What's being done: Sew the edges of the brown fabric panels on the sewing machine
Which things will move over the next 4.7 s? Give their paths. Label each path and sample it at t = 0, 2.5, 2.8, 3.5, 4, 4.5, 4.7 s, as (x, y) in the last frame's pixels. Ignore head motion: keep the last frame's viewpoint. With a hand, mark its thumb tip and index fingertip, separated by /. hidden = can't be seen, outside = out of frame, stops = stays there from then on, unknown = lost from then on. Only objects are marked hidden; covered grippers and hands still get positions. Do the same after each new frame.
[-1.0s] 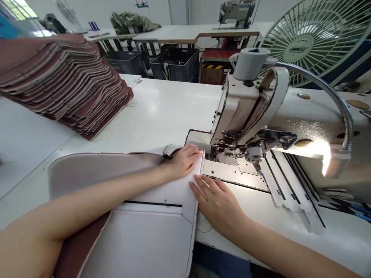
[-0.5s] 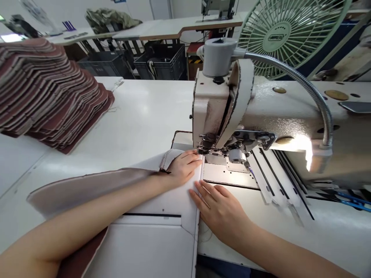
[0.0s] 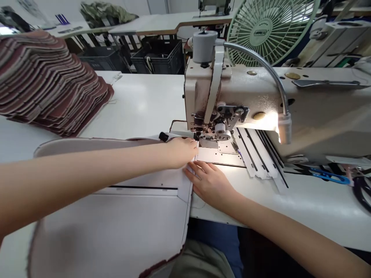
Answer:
large brown fabric panel with white backing: (116, 198) (139, 213) (139, 214) (136, 206) (138, 192) (142, 172) (143, 168)
white plastic strip with black edge: hidden hidden (219, 210) (196, 222) (192, 199) (190, 188) (190, 188)
left hand: (183, 157)/(193, 153) (193, 167)/(201, 170) (192, 167)/(201, 170) (192, 170)/(189, 165) (189, 162)/(183, 164) (183, 159)/(179, 159) (182, 160)/(177, 159)

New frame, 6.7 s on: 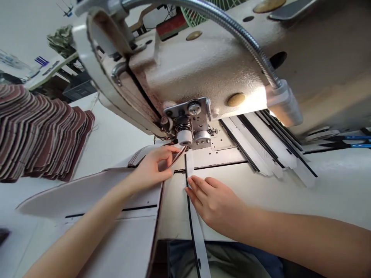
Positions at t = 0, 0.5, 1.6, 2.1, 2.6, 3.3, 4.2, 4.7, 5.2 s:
large brown fabric panel with white backing: (101, 216) (107, 215) (108, 220) (109, 232) (116, 236) (112, 236) (113, 216) (83, 224) (90, 216)
white plastic strip with black edge: (194, 216) (190, 217) (190, 217) (193, 225) (195, 224) (192, 223) (191, 214) (194, 224) (194, 220)
left hand: (171, 171)/(167, 172) (175, 171)/(173, 176) (180, 172)/(178, 178) (184, 172)/(186, 175) (184, 169)/(188, 168) (183, 168)/(186, 172) (184, 202)/(174, 205) (190, 239)/(180, 232) (178, 238)/(179, 229)
right hand: (195, 200)/(186, 188) (190, 195)/(183, 183) (189, 192)/(184, 183) (191, 188)/(192, 191) (191, 184)/(191, 187) (191, 186)/(187, 184) outside/(175, 274) outside (203, 242)/(197, 238)

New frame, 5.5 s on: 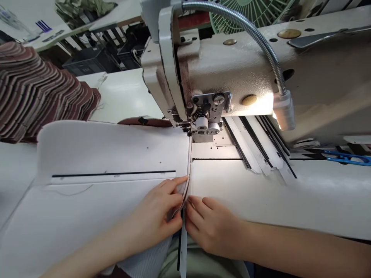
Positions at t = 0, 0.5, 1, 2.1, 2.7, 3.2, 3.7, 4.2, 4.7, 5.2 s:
large brown fabric panel with white backing: (104, 185) (105, 171) (108, 155) (109, 135) (113, 131) (114, 126) (118, 125) (119, 132) (123, 132) (125, 137)
white plastic strip with black edge: (186, 201) (186, 192) (186, 178) (188, 160) (189, 150) hidden hidden hidden hidden hidden
left hand: (175, 209)/(170, 220) (178, 198)/(175, 203) (179, 181)/(175, 189) (184, 165)/(188, 161) (179, 155)/(186, 149) (180, 146)/(183, 147) (182, 142)/(178, 142) (179, 148)/(182, 149) (184, 144)/(183, 150) (184, 145)/(185, 148)
right hand: (190, 222)/(186, 218) (188, 207)/(188, 210) (189, 191)/(186, 191) (189, 180)/(182, 171) (190, 176)/(184, 172) (192, 161)/(188, 163) (186, 166)/(179, 159) (192, 167)/(186, 163) (190, 163)/(185, 157) (189, 161)/(185, 157)

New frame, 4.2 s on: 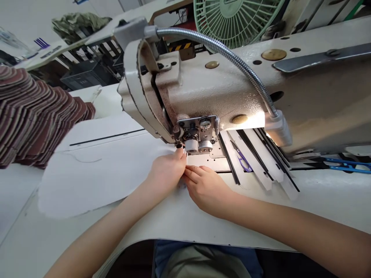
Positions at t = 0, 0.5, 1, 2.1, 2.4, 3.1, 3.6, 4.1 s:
large brown fabric panel with white backing: (110, 153) (114, 153) (116, 157) (117, 153) (117, 151) (121, 154) (121, 154) (112, 160)
left hand: (174, 163)/(178, 163) (180, 158)/(179, 163) (179, 160)/(181, 162) (177, 158)/(182, 161) (177, 160)/(183, 162) (180, 161)/(185, 162) (180, 163)/(184, 163) (103, 172)/(67, 158)
right hand: (189, 183)/(183, 178) (187, 179)/(182, 171) (186, 176)/(181, 171) (187, 171)/(180, 164) (196, 169)/(186, 175) (194, 169)/(184, 176) (192, 171)/(180, 178) (191, 173)/(182, 179)

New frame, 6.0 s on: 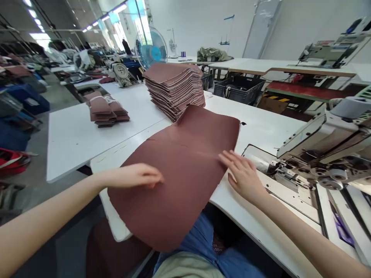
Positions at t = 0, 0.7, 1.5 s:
large brown fabric panel with white backing: (177, 171) (168, 185) (160, 177)
left hand: (168, 169)/(172, 173) (172, 147)/(177, 139) (192, 217)/(205, 211)
right hand: (229, 171)/(221, 159) (213, 231)/(200, 224) (223, 211)/(213, 202)

